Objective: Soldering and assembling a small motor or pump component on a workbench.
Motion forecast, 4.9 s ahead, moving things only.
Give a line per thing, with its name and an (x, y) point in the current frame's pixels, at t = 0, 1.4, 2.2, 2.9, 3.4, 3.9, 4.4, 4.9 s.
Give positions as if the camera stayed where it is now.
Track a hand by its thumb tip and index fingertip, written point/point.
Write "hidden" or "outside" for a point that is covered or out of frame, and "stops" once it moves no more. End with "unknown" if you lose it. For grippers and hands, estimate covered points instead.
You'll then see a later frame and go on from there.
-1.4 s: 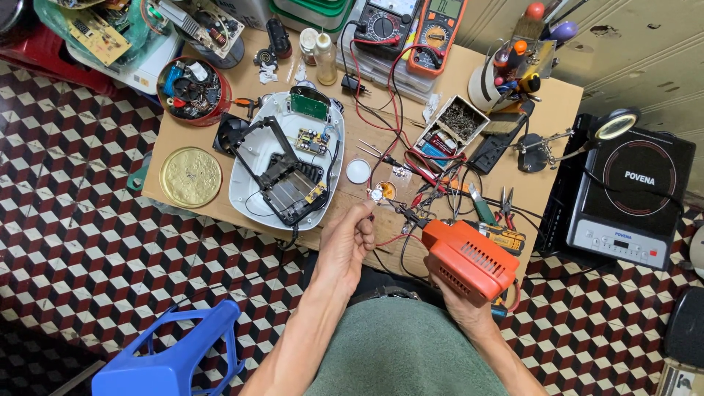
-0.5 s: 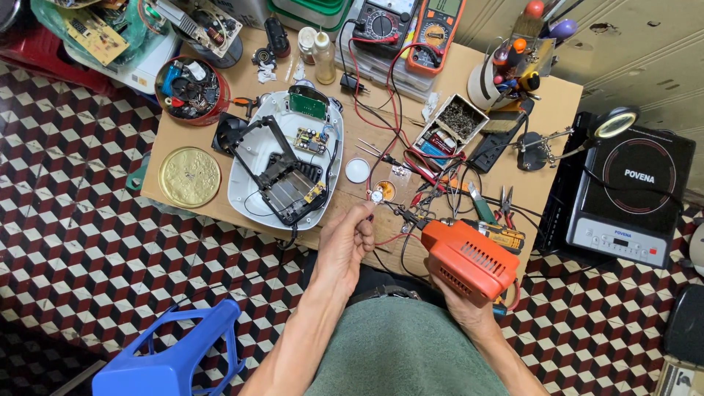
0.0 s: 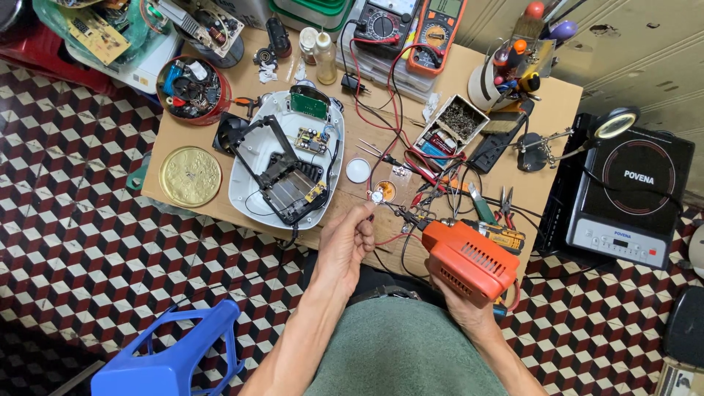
orange soldering gun: (468, 260) (467, 260) (468, 237) (459, 236) stops
small round silver component: (376, 197) (376, 198) (380, 214) (383, 215) (380, 219) stops
left hand: (366, 206)/(366, 218) (367, 207)/(365, 218) (369, 219)/(370, 230) (371, 222)/(375, 226) (373, 227)/(373, 226) stops
right hand: (433, 275)/(441, 257) (433, 275)/(439, 258) (439, 262)/(438, 263) (432, 262)/(435, 265) stops

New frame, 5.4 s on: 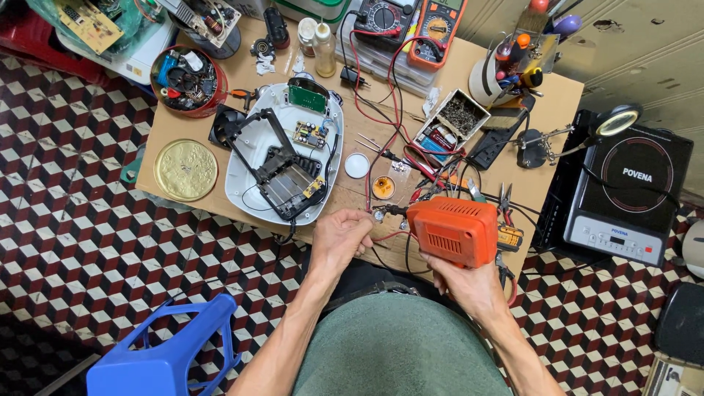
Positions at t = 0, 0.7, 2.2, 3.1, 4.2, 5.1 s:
orange soldering gun: (452, 230) (454, 229) (523, 228) (453, 212) (450, 210) (454, 255)
right hand: (427, 257)/(433, 262) (428, 256)/(431, 256) (483, 237)/(480, 233) (432, 228)/(432, 240) (428, 227)/(428, 240) (428, 276)/(429, 276)

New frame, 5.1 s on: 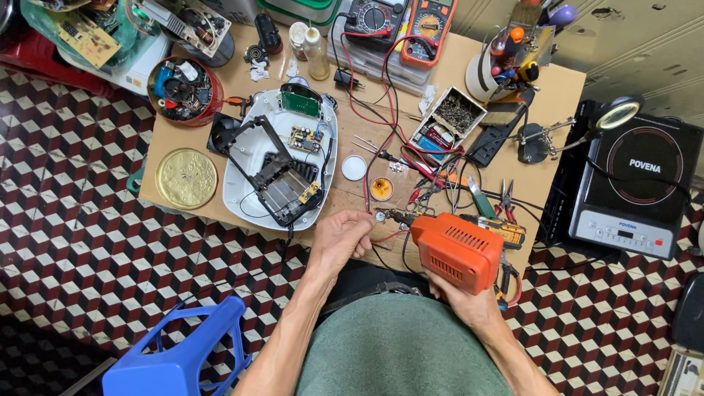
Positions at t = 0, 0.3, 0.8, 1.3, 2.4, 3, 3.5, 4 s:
orange soldering gun: (455, 251) (452, 252) (447, 251) (449, 250) (432, 209) (424, 195) (416, 196) (416, 196)
small round silver component: (380, 217) (378, 219) (375, 223) (374, 223) (351, 238) (321, 206) (307, 196) (308, 193)
left hand: (370, 222)/(372, 224) (370, 224)/(370, 227) (366, 232)/(367, 229) (366, 232)/(367, 229) (341, 244)/(342, 246) (309, 210)/(311, 214) (294, 192)/(297, 198) (296, 189)/(299, 193)
right hand: (430, 272)/(432, 272) (427, 274)/(430, 276) (425, 276)/(428, 276) (424, 274)/(428, 276) (439, 232)/(457, 212) (434, 214)/(452, 203) (319, 194)/(321, 196) (316, 199)/(316, 203)

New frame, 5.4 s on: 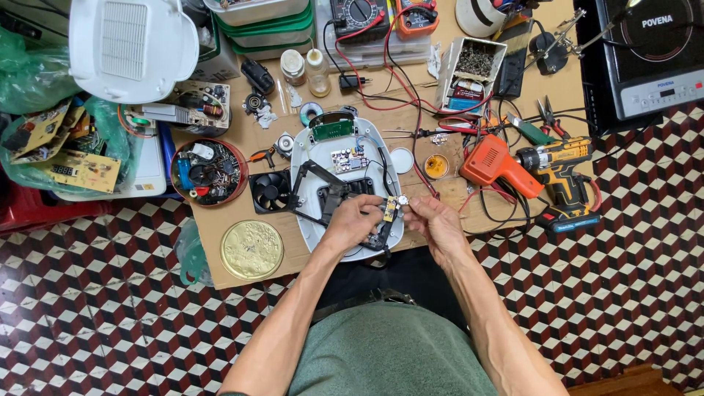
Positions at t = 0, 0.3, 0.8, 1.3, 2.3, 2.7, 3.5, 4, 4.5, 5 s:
small round silver component: (403, 200) (399, 203) (390, 208) (390, 207) (396, 207) (413, 204) stops
left hand: (380, 214)/(382, 202) (385, 215)/(386, 203) (382, 216)/(386, 199) (379, 216)/(384, 200) (378, 217)/(380, 198) (367, 212)/(367, 194) (357, 191)/(346, 177) (410, 159)/(415, 168) (363, 145)/(364, 143) (276, 120)/(281, 122)
right hand: (414, 201)/(410, 205) (412, 201)/(408, 206) (402, 207)/(397, 208) (401, 204)/(396, 206) (409, 204)/(403, 208) (422, 203)/(419, 208) (379, 105)/(376, 95) (493, 110)/(494, 132) (426, 112)/(418, 121) (401, 147)/(410, 112)

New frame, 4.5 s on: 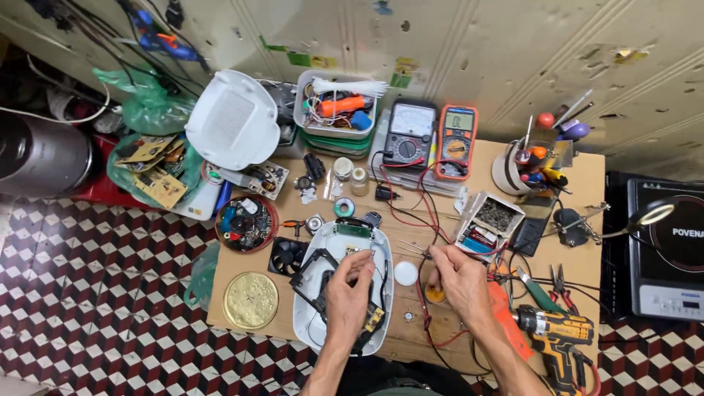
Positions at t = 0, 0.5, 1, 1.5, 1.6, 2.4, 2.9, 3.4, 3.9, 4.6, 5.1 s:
round black motor with metal base: (315, 224) (315, 224) (315, 224) (315, 224) (315, 224) (315, 224) (315, 224) (315, 224) (315, 224) (315, 224) (300, 216)
left hand: (369, 263)/(372, 260) (316, 203)/(320, 204) (304, 226)/(306, 219) (301, 220)/(295, 209) (305, 216)/(300, 204) (330, 215)/(337, 200) (327, 228)/(330, 200) (383, 304)/(379, 301) (312, 351)/(308, 344) (276, 317)/(261, 312) (304, 229)/(298, 203)
right hand: (434, 254)/(428, 256) (402, 276)/(421, 248) (395, 225)/(402, 225) (376, 223)/(393, 236) (382, 220)/(399, 223) (408, 264)/(421, 256) (432, 325)/(438, 318) (478, 338)/(470, 334) (469, 317)/(468, 338) (368, 328)/(376, 310) (387, 359)/(402, 343)

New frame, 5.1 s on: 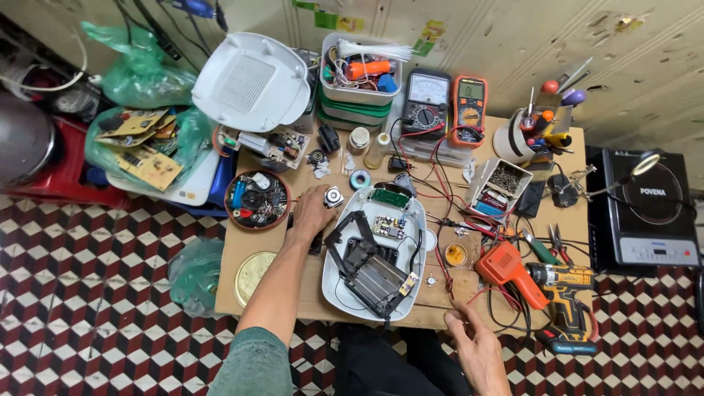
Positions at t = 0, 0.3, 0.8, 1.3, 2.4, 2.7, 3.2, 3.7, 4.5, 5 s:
round black motor with metal base: (333, 197) (326, 189) (430, 286) (486, 356) (524, 365) (516, 350) (480, 320) (496, 270) (441, 93) hidden
left hand: (336, 211)/(328, 186) (333, 195)/(321, 178) (401, 288)/(421, 270) (444, 316)/(475, 318) (493, 331)/(518, 327) (488, 327)/(506, 317) (459, 303)/(475, 291) (476, 258)/(482, 245) (441, 104)/(434, 79) (472, 157)/(476, 150)
right hand: (449, 317)/(454, 305) (447, 312)/(450, 301) (445, 318)/(461, 262) outside/(504, 343) (516, 386)/(567, 356) (507, 367)/(559, 340) (470, 336)/(519, 310) (487, 283)/(531, 257) (520, 283)/(532, 274) (534, 279)/(546, 269)

